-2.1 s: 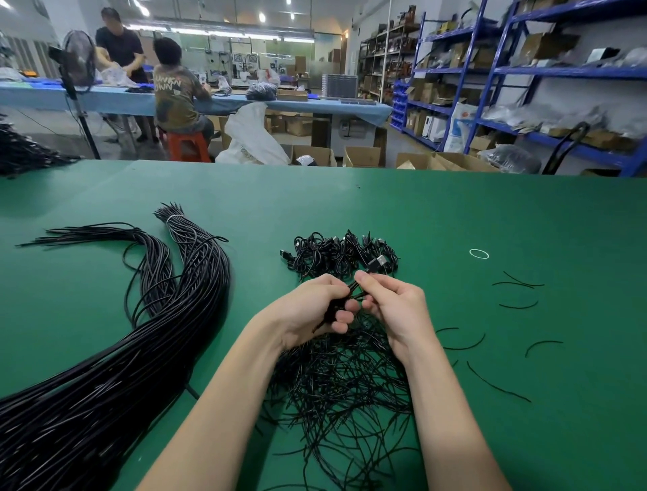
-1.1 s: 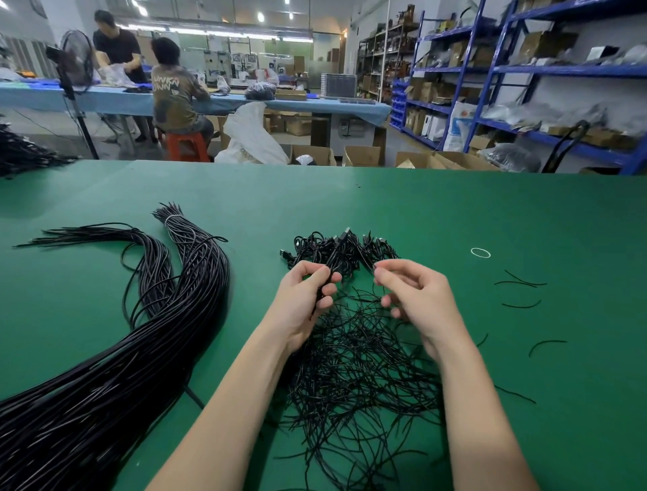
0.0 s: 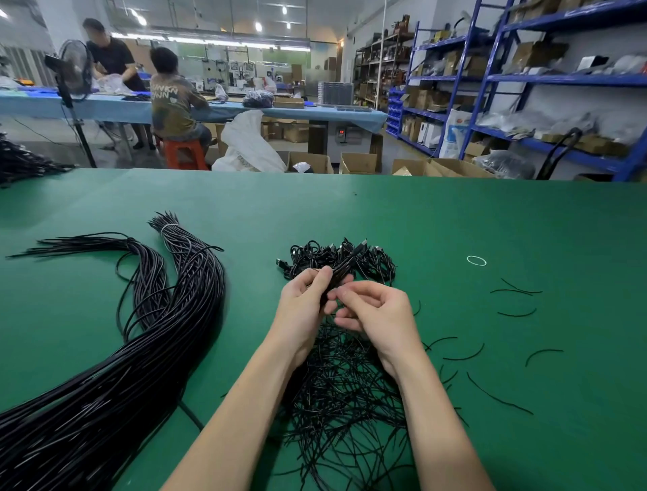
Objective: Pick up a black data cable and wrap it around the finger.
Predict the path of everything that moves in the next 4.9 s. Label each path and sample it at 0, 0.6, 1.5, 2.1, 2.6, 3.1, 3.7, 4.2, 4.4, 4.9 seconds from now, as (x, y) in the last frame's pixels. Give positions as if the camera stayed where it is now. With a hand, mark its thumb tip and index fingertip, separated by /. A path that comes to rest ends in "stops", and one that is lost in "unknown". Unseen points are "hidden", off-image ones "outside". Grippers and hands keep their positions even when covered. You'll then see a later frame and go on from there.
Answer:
black USB data cable: (335, 279) (344, 273) (371, 295) (337, 276) (342, 286) (344, 285) (338, 289) (343, 273) (349, 273) (340, 281)
black twist tie: (332, 290) (350, 280) (353, 290) (330, 275) (342, 275) (348, 281) (343, 284) (346, 264) (350, 265) (341, 278)
left hand: (330, 269)/(339, 283) (336, 269)/(343, 270) (361, 297)/(359, 296) (342, 281)/(337, 280) (342, 283)/(348, 279) (345, 282)/(351, 278) (345, 285)/(345, 292) (343, 263)/(349, 262) (347, 270)/(352, 259) (340, 279)/(349, 286)
right hand: (336, 292)/(334, 294) (354, 292)/(348, 284) (352, 287)/(349, 284) (333, 269)/(330, 271) (344, 269)/(345, 273) (352, 286)/(360, 290) (343, 293)/(343, 284) (346, 267)/(347, 270) (354, 263)/(355, 269) (347, 278)/(345, 278)

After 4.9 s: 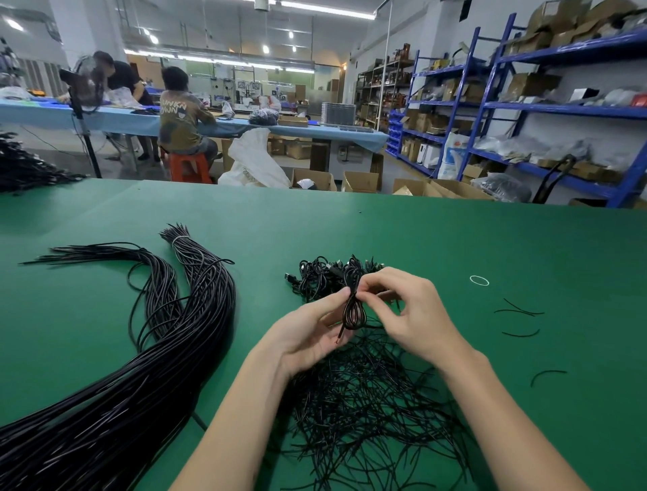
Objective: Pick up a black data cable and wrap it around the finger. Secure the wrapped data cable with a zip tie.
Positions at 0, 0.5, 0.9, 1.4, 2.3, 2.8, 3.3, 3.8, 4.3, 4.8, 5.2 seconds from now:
black USB data cable: (354, 296) (358, 294) (363, 296) (361, 292) (353, 304) (345, 305) (349, 311) (344, 309) stops
black twist tie: (355, 294) (358, 289) (363, 292) (364, 292) (356, 304) (350, 306) (353, 309) (347, 306) stops
left hand: (355, 295)/(362, 301) (355, 295)/(363, 290) (361, 298)/(366, 289) (362, 302)/(364, 288) (357, 307)/(354, 298) (346, 302)/(347, 299) (350, 309)/(350, 304) (345, 310)/(348, 304) (346, 312)/(343, 302) (342, 309)/(345, 305) (341, 310)/(345, 307)
right hand: (360, 293)/(358, 293) (363, 290)/(361, 286) (367, 292)/(366, 289) (368, 297)/(365, 300) (359, 301)/(359, 307) (355, 316)/(354, 307) (359, 308)/(357, 301) (353, 309)/(351, 303) (351, 303)/(351, 309) (353, 312)/(348, 296) (356, 307)/(352, 309)

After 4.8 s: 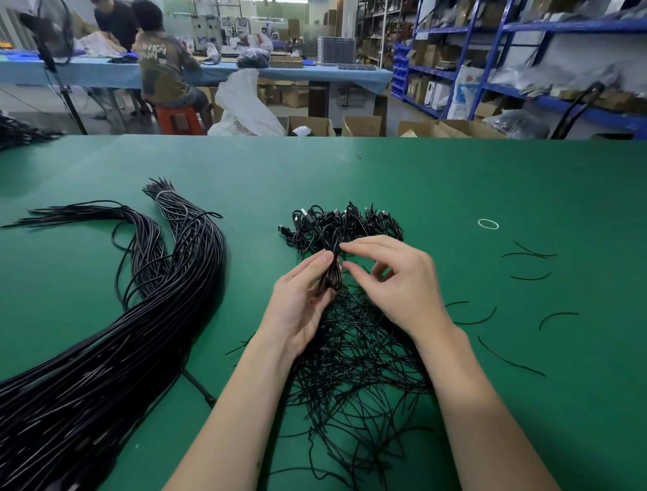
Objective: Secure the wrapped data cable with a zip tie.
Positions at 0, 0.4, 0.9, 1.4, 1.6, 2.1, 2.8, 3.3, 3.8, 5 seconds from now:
black USB data cable: (335, 260) (337, 260) (334, 259) (338, 261) (338, 263) (329, 253) (325, 256) (331, 249) (344, 232) hidden
left hand: (334, 258)/(339, 254) (333, 260)/(338, 257) (332, 259)/(338, 256) (336, 261)/(344, 261) (338, 261)/(347, 262) (328, 257)/(332, 247) (325, 258)/(326, 249) (331, 260)/(330, 248) (318, 251)/(326, 243) (297, 246)/(312, 243)
right hand: (347, 261)/(341, 244) (351, 256)/(346, 259) (357, 257)/(347, 246) (341, 266)/(345, 258) (339, 262)/(345, 259) (334, 236)/(332, 256) (328, 263)/(332, 264) (324, 252)/(331, 247) (344, 231)/(349, 229) (332, 261)/(336, 255)

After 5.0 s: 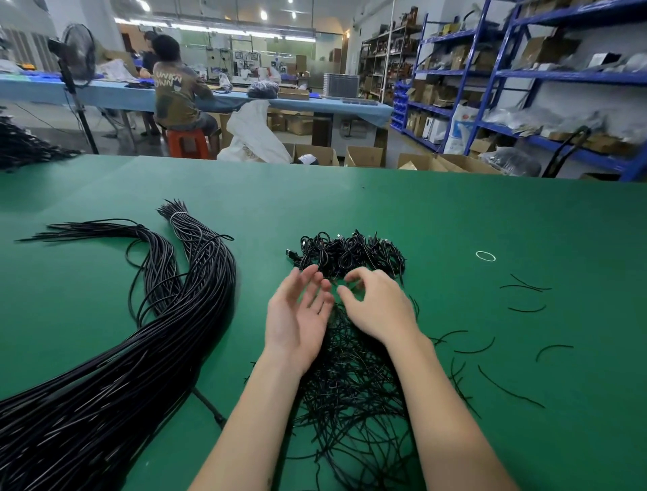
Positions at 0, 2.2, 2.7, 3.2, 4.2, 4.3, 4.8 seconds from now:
black USB data cable: hidden (189, 305) (308, 230) (431, 242) (348, 312) (352, 300) (326, 309)
right hand: (338, 286)/(342, 280) (188, 304)/(194, 301) (320, 222)/(316, 230) (424, 235)/(426, 246) (335, 317)/(335, 335) (349, 302)/(347, 331) (325, 315)/(359, 331)

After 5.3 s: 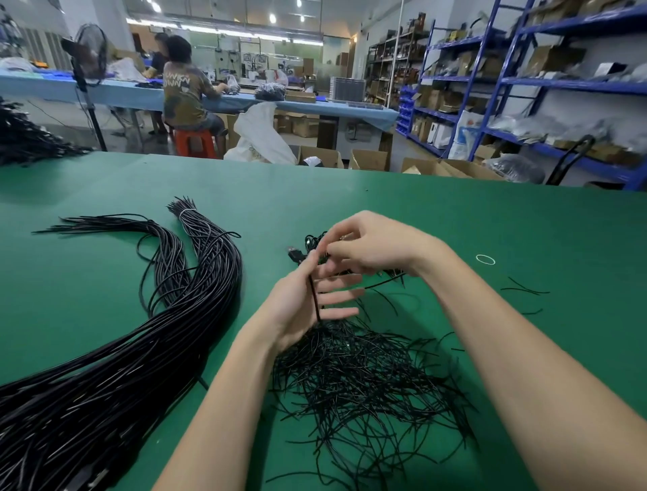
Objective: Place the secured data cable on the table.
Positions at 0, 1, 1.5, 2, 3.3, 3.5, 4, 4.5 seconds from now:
black USB data cable: (326, 283) (336, 304) (324, 288) (320, 275) (332, 289) (334, 287) (330, 292) (338, 295)
left hand: (319, 251)/(355, 266) (337, 266)/(371, 297) (314, 252)/(350, 268) (301, 238)/(347, 244) (320, 252)/(356, 263) (318, 251)/(356, 265) (320, 255)/(354, 268) (345, 266)/(366, 277)
right hand: (330, 251)/(325, 259) (352, 279)/(365, 267) (338, 250)/(349, 273) (346, 317)/(366, 343) (353, 283)/(353, 284) (351, 286)/(353, 281) (346, 304)/(347, 292) (348, 299)/(349, 293)

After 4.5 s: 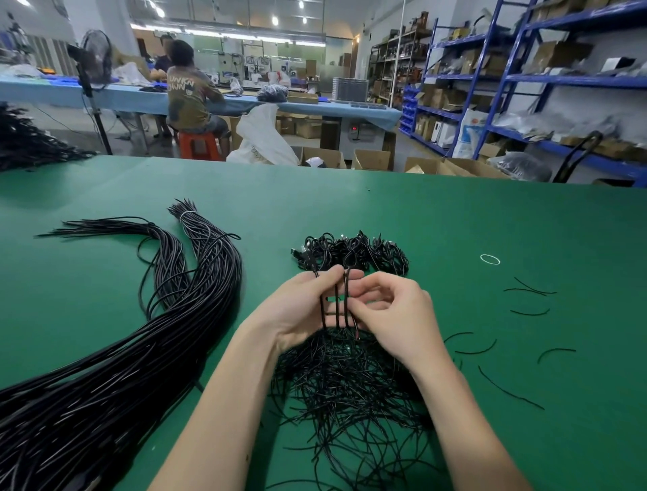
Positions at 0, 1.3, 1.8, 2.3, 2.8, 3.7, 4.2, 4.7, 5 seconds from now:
black USB data cable: (338, 298) (368, 308) (382, 318) (379, 302) (393, 306) (341, 271) (333, 269) (341, 272) (344, 273)
black twist tie: hidden hidden hidden hidden hidden hidden (373, 291) (376, 281) (374, 277)
left hand: (345, 268)/(366, 279) (377, 297)/(375, 308) (391, 308)/(407, 325) (381, 298)/(382, 310) (394, 306)/(390, 304) (348, 276)/(346, 277) (339, 272)/(338, 275) (345, 276)/(344, 278) (346, 277)/(345, 276)
right hand: (348, 301)/(349, 295) (364, 256)/(369, 291) (385, 243)/(398, 290) (363, 260)/(372, 292) (390, 264)/(394, 289) (353, 344)/(357, 337) (379, 295)/(377, 294) (381, 288)/(365, 277) (377, 282)/(366, 279)

